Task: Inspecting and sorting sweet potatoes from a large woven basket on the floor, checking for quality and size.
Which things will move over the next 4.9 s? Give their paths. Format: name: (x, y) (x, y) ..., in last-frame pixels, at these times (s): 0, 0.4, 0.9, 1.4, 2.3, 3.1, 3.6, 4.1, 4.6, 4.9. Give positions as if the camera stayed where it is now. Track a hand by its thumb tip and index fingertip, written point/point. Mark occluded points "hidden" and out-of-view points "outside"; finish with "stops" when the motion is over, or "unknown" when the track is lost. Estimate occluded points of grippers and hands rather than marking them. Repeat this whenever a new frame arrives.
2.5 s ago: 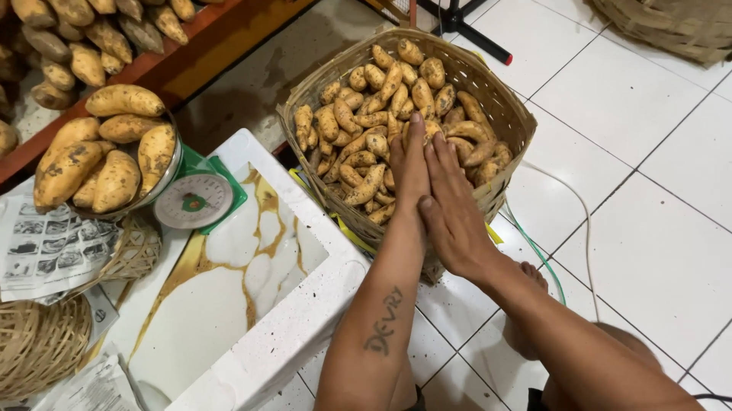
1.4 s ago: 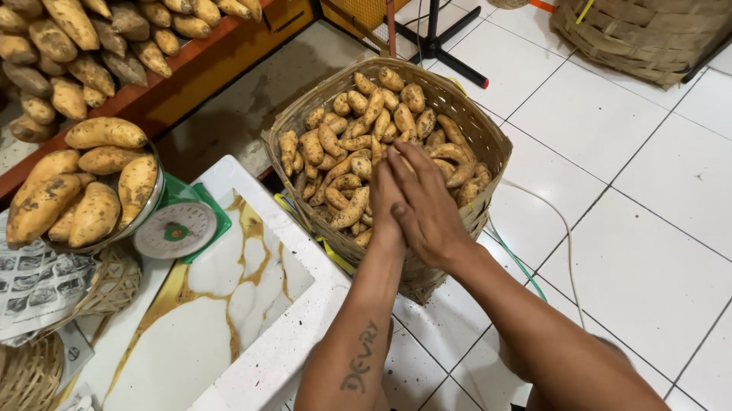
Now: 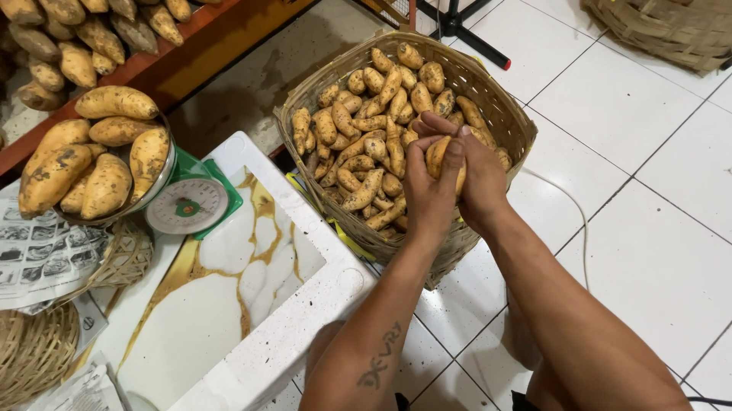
yellow sweet potato: (446, 163) (406, 146) (450, 173) (406, 151) hidden (437, 170) (427, 163) (416, 155) (432, 162) (459, 174)
left hand: (426, 141)/(434, 146) (401, 120)/(405, 140) (417, 131)/(425, 144) (398, 118)/(383, 132) (406, 135)/(417, 139) (426, 140)/(444, 148) (415, 134)/(435, 142) (416, 129)/(415, 131) (424, 147)/(440, 150) (428, 147)/(444, 151)
right hand: (459, 131)/(419, 117) (395, 204)/(408, 145) (464, 134)/(424, 109) (401, 202)/(407, 146) (421, 182)/(416, 150) (462, 141)/(422, 122) (414, 174)/(411, 121) (423, 180)/(409, 141) (439, 160)/(436, 112) (466, 138)/(433, 126)

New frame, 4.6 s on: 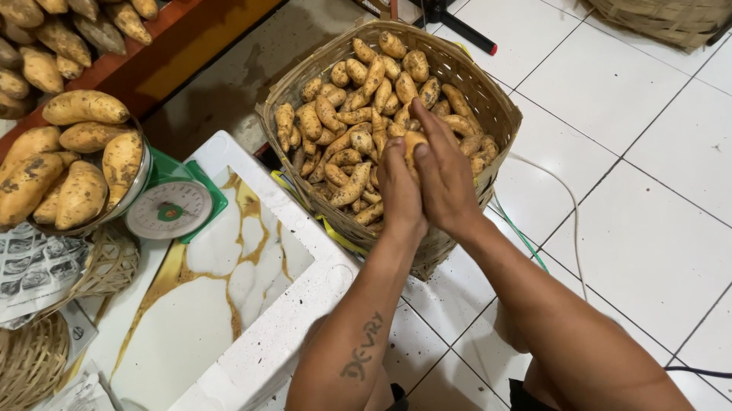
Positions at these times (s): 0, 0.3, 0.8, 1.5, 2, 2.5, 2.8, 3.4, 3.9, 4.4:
yellow sweet potato: (415, 153) (443, 163) (456, 164) (438, 157) (450, 147) (454, 169) (454, 167) (438, 153) (452, 156) (448, 149)
left hand: (406, 138)/(424, 140) (410, 138)/(428, 141) (449, 144)/(465, 141) (404, 127)/(419, 131) (425, 126)/(423, 112) (434, 123)/(458, 115) (448, 126)/(456, 107) (409, 128)/(413, 135) (430, 118)/(450, 114) (424, 126)/(439, 109)
right hand: (420, 150)/(416, 100) (449, 127)/(415, 115) (469, 127)/(436, 114) (416, 153)/(421, 138) (444, 132)/(441, 121) (484, 129)/(452, 142) (477, 135)/(447, 156) (443, 169)/(441, 131) (485, 133)/(444, 147) (447, 165)/(449, 126)

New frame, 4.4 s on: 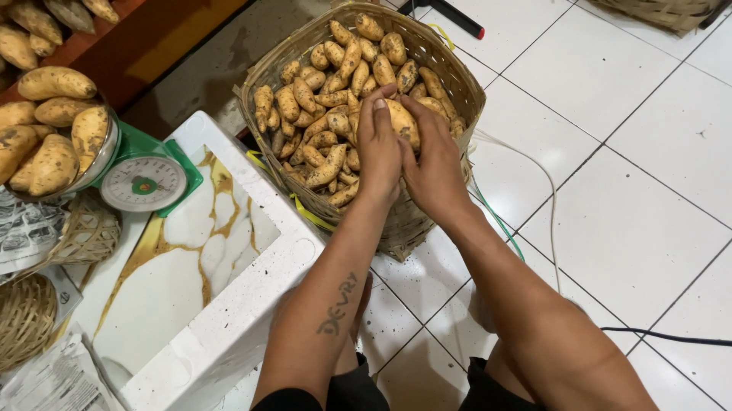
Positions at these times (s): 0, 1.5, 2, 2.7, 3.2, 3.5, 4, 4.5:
yellow sweet potato: (401, 124) (375, 118) (408, 113) (391, 132) (386, 134) (391, 115) (393, 121) (395, 127)
left hand: (379, 102)/(395, 86) (363, 106)/(380, 98) (366, 104)/(380, 89) (372, 109)/(385, 87) (363, 110)/(373, 88) (368, 109)/(377, 93) (363, 107)/(382, 101) (379, 117)/(390, 114)
right hand: (399, 139)/(401, 101) (382, 126)/(386, 87) (405, 110)/(411, 78) (373, 129)/(375, 107) (380, 125)/(373, 109) (414, 104)/(392, 96) (370, 137)/(360, 103) (394, 87)/(355, 82)

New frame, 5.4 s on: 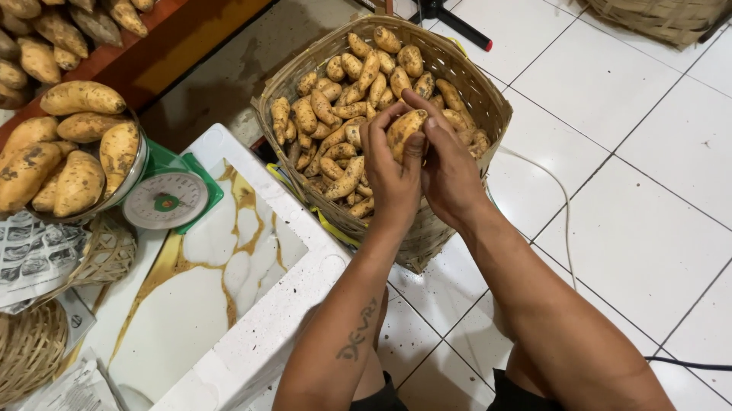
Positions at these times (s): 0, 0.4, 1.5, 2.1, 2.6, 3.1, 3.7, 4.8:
yellow sweet potato: (406, 134) (421, 135) (423, 144) (430, 143) (432, 146) (394, 119) (428, 133) (426, 144)
left hand: (415, 131)/(403, 111) (435, 142)/(422, 116) (440, 147)/(422, 122) (447, 151)/(430, 122) (449, 151)/(435, 125) (389, 121)/(394, 95) (391, 129)/(405, 106) (420, 137)/(408, 114)
right hand: (434, 121)/(408, 93) (436, 127)/(415, 98) (437, 118)/(424, 121) (445, 118)/(429, 119) (450, 119)/(435, 122) (403, 149)/(388, 114) (443, 128)/(424, 107) (414, 143)/(413, 121)

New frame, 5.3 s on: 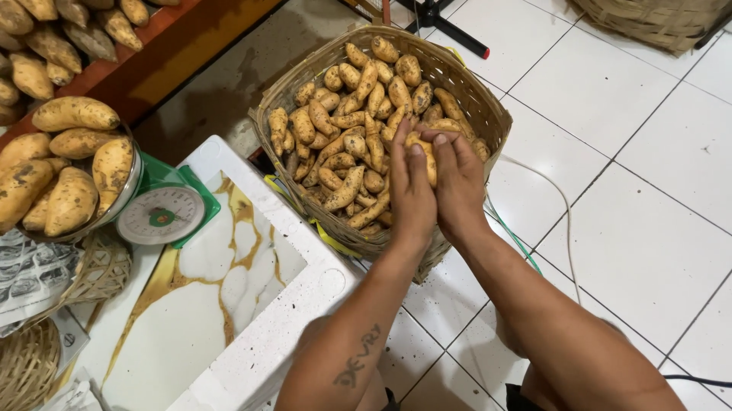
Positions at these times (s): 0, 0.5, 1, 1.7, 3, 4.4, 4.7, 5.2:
yellow sweet potato: (422, 159) (409, 179) (408, 174) (408, 167) (402, 148) (418, 159) (398, 163) (426, 141)
left hand: (393, 129)/(404, 112) (374, 132)/(394, 116) unknown
right hand: (436, 141)/(417, 135) (401, 177)/(393, 159) (422, 151)/(408, 136) (418, 162)/(399, 140) (410, 179)/(418, 129) (421, 157)/(427, 121) (395, 177)/(414, 121) (422, 147)/(418, 113)

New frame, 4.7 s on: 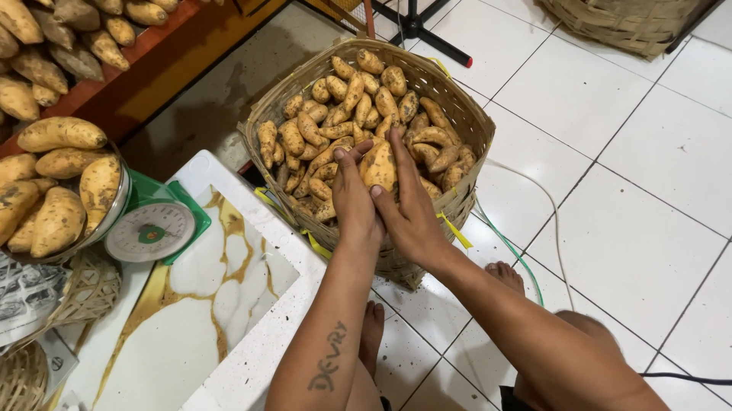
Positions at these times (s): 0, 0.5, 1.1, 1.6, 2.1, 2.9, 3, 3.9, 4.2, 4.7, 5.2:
yellow sweet potato: (380, 169) (407, 147) (394, 156) (392, 142) (387, 137) (401, 131) (403, 130) (394, 151) (407, 138) (395, 141) (380, 149)
left hand: (342, 148)/(377, 142) (402, 159)/(394, 122) (377, 141)/(374, 117) (387, 127)/(376, 128) (366, 117)/(373, 127) (377, 115)/(395, 112) (383, 112)/(397, 110) (355, 109)/(397, 101) (381, 119)/(401, 112) (381, 129)/(398, 122) (371, 127)/(383, 131)
right hand: (377, 183)/(394, 128) (403, 153)/(399, 120) (412, 149)/(391, 124) (399, 154)/(388, 115) (393, 158)/(393, 113) (391, 142)/(410, 97) (391, 141)/(412, 95) (390, 158)/(392, 118) (408, 139)/(397, 112) (396, 149)/(387, 112) (389, 172)/(376, 136)

